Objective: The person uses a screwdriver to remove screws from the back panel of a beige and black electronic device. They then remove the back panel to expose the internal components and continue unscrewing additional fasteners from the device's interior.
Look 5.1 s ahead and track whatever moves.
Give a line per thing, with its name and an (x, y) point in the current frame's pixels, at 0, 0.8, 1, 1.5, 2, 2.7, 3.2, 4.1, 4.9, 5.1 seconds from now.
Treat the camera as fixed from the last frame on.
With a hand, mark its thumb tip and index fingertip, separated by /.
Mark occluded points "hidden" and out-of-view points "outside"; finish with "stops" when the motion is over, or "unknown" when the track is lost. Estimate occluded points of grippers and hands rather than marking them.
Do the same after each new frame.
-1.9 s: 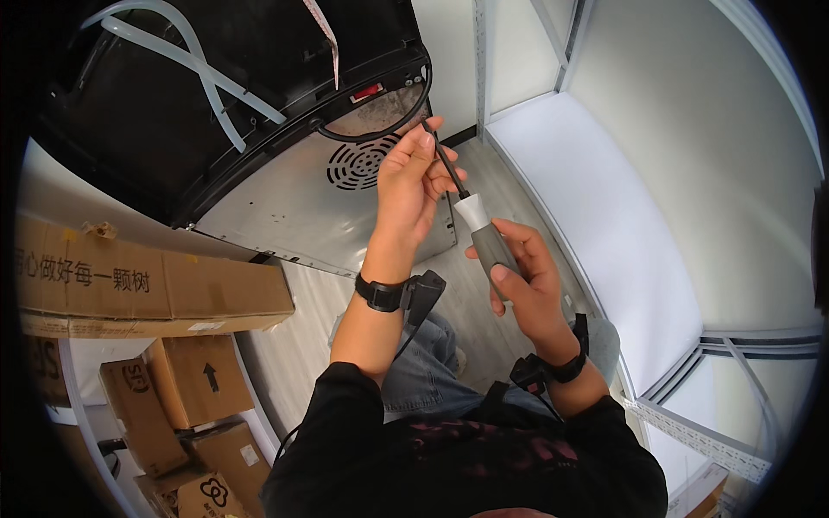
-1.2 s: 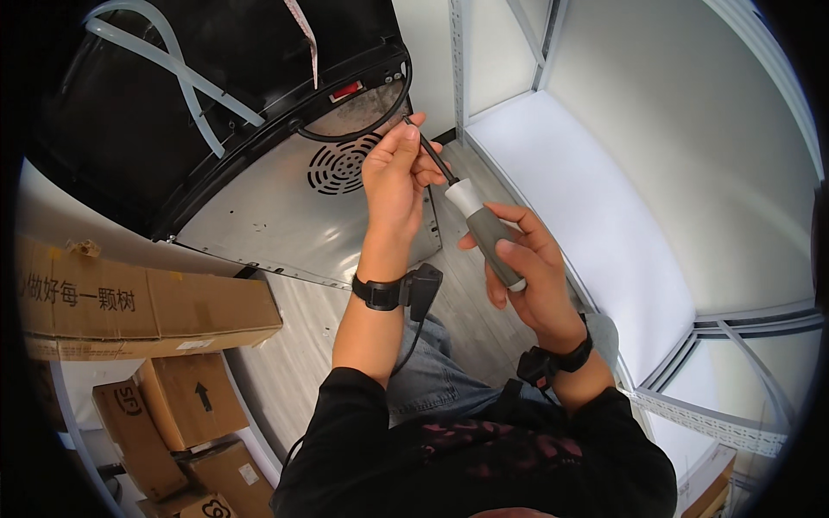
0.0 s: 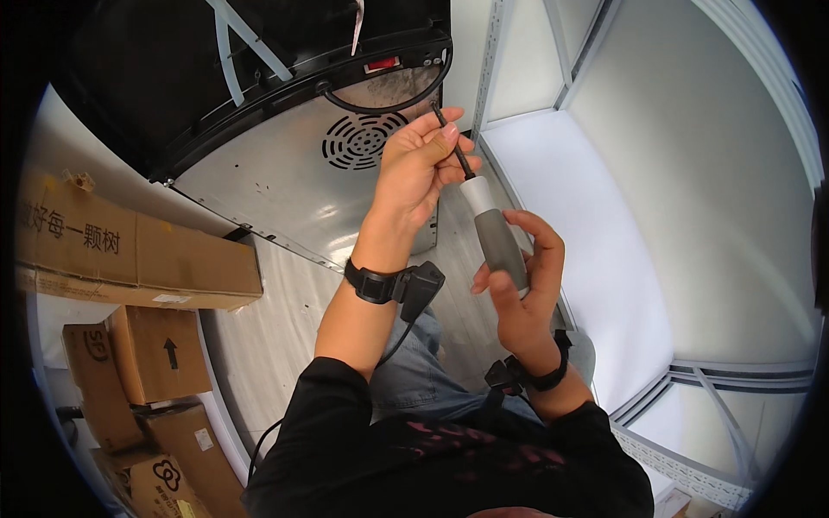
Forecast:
gray-handled screwdriver: (479, 198) (479, 200) (477, 201) (458, 205) (452, 207) (454, 206) (459, 209) (474, 204) (463, 204) (457, 206)
right hand: (487, 273)/(512, 223) (487, 259)/(509, 217) (485, 258)/(496, 216) (456, 257)/(464, 218) (453, 260)/(449, 231) (452, 257)/(448, 229) (459, 267)/(460, 227) (507, 243)/(463, 227) (468, 252)/(464, 215) (483, 243)/(457, 219)

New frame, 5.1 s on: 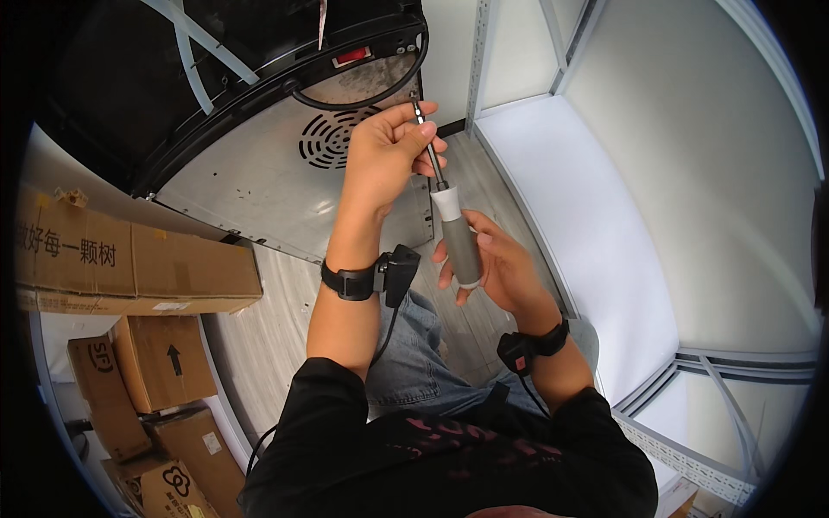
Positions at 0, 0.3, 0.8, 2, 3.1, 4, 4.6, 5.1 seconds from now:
gray-handled screwdriver: (446, 201) (444, 202) (444, 203) (453, 204) (587, 295) (613, 324) (621, 316) (618, 310)
small screw: (413, 93) (415, 94) (416, 94) (414, 95) (620, 231) (622, 253) (653, 284) (653, 284)
left hand: (434, 122)/(435, 108) (435, 123)/(434, 112) (434, 119)/(434, 112) (417, 106)/(434, 108) (596, 216)/(596, 222) (618, 256)/(618, 254) (620, 238)/(622, 235) (605, 245)/(603, 242)
right hand: (474, 239)/(447, 214) (450, 258)/(445, 224) (453, 254)/(446, 221) (456, 254)/(453, 224) (589, 319)/(574, 307) (613, 334)/(605, 334) (622, 332)/(614, 327) (624, 337)/(609, 323)

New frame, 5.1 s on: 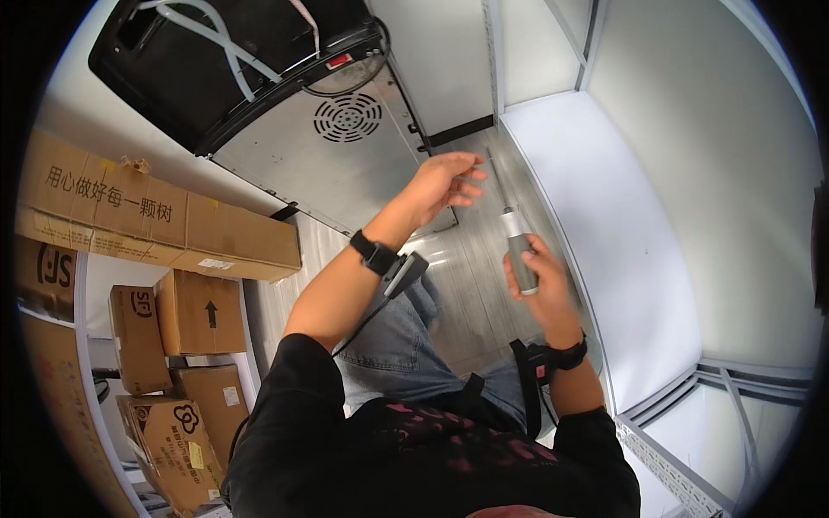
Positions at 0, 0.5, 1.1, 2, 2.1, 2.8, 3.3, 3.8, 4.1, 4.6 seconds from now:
gray-handled screwdriver: (512, 224) (428, 188) (425, 184) (426, 182) (426, 183) (426, 187) (421, 190) (421, 192) (422, 191) (430, 190)
left hand: (471, 162)/(483, 165) (408, 137)/(424, 132) (404, 132)/(421, 128) (410, 133)/(421, 130) stops
right hand: (526, 253)/(511, 243) (438, 208)/(430, 199) (441, 201)/(429, 196) (423, 207)/(436, 191) (421, 210)/(436, 188) (417, 227)/(433, 200) (412, 230)/(427, 207) (432, 220)/(431, 205) (421, 227)/(432, 207) (424, 229)/(442, 208)

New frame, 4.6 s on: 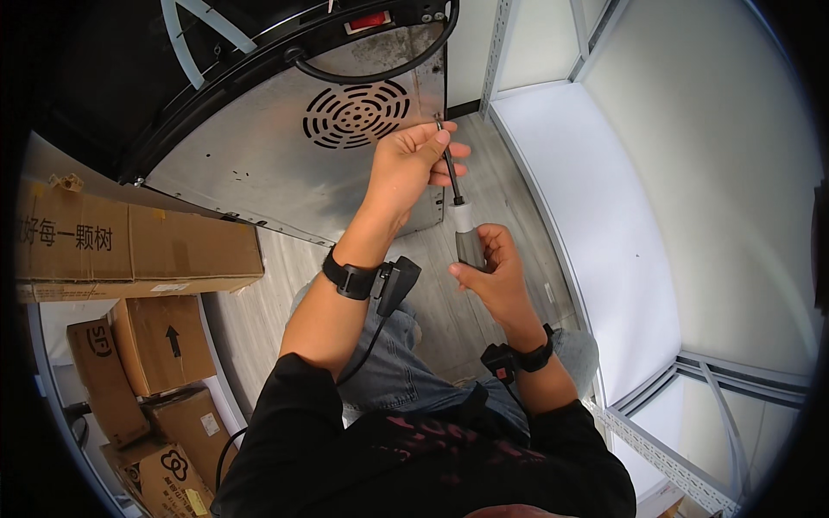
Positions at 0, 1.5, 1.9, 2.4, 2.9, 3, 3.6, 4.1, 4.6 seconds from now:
gray-handled screwdriver: (462, 214) (602, 295) (610, 360) (594, 345) (605, 322) (606, 313) (540, 287) (516, 275) (514, 281)
small screw: (438, 115) (649, 244) (635, 260) (631, 259) (645, 290) stops
left hand: (443, 131)/(454, 127) (623, 221)/(623, 227) (625, 255)/(623, 256) (622, 257)/(622, 256) (617, 249)/(617, 247) (616, 245)/(616, 243) (531, 238)/(536, 244) (505, 222)/(511, 222) (501, 227)/(509, 223)
right hand: (453, 265)/(470, 232) (603, 316)/(594, 305) (606, 378)/(600, 371) (591, 360)/(585, 355) (604, 340)/(597, 335) (608, 332)/(600, 326) (555, 311)/(544, 303) (531, 298)/(518, 292) (530, 302)/(515, 297)

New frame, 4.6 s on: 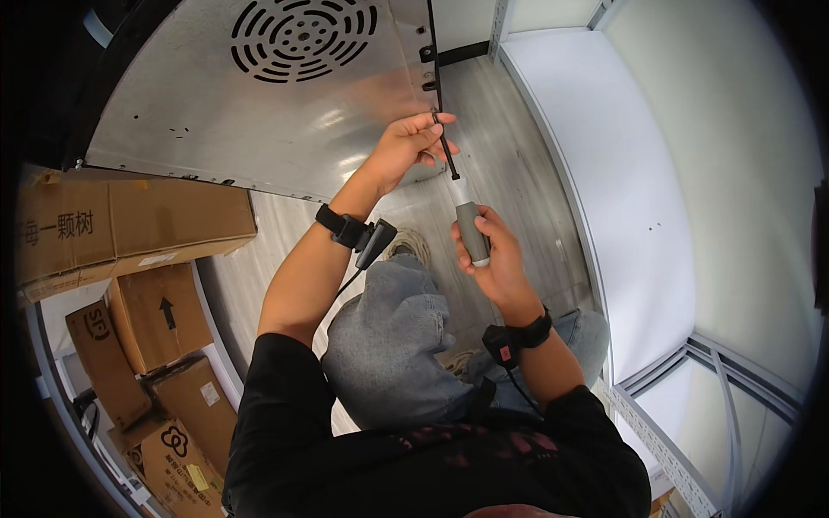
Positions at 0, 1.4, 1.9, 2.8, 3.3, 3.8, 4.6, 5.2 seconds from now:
gray-handled screwdriver: (461, 190) (465, 174) (458, 169) (472, 170) (466, 170) (462, 172) (464, 174) (479, 188)
small screw: (434, 110) (434, 110) (434, 110) (440, 82) (434, 77) (435, 79) (439, 80) (448, 85)
left hand: (438, 125)/(453, 123) (440, 93)/(456, 92) (435, 100)/(445, 94) (456, 100)/(462, 95) (447, 87)/(455, 90) (446, 93)/(453, 92) (446, 97)/(454, 91) (445, 90)/(462, 94)
right hand: (482, 217)/(465, 212) (492, 206)/(470, 203) (488, 200)/(467, 199) (492, 213)/(480, 192) (481, 221)/(476, 189) (485, 218)/(470, 195) (465, 224)/(476, 191) (480, 239)/(490, 207)

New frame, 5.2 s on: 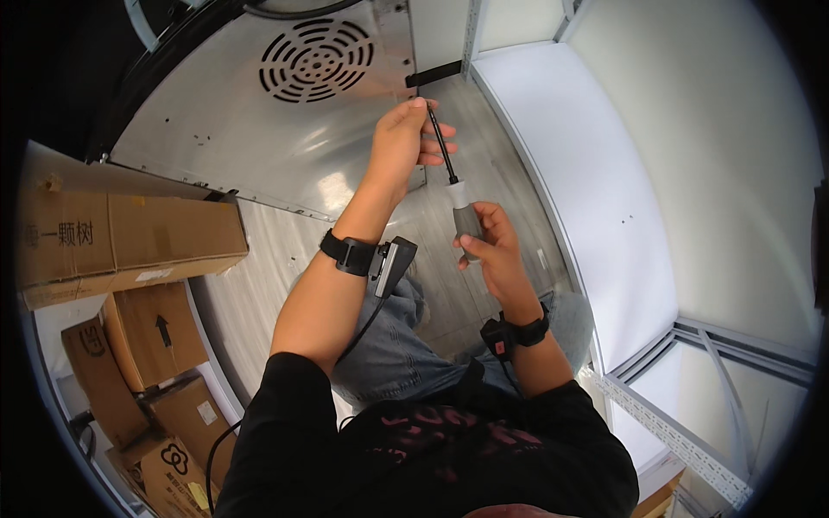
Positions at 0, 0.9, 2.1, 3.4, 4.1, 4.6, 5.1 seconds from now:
gray-handled screwdriver: (457, 192) (588, 288) (574, 228) (425, 202) (420, 198) stops
small screw: (425, 100) (611, 214) (614, 225) stops
left hand: (423, 104)/(438, 107) (612, 215)/(607, 216) (574, 152)/(573, 162) (398, 131)/(414, 131) (406, 135)/(414, 136) stops
right hand: (462, 238)/(469, 209) (578, 311)/(579, 300) (578, 263)/(574, 247) (447, 228)/(434, 222) (415, 233)/(425, 216) (419, 229)/(419, 216) (422, 226)/(418, 217)

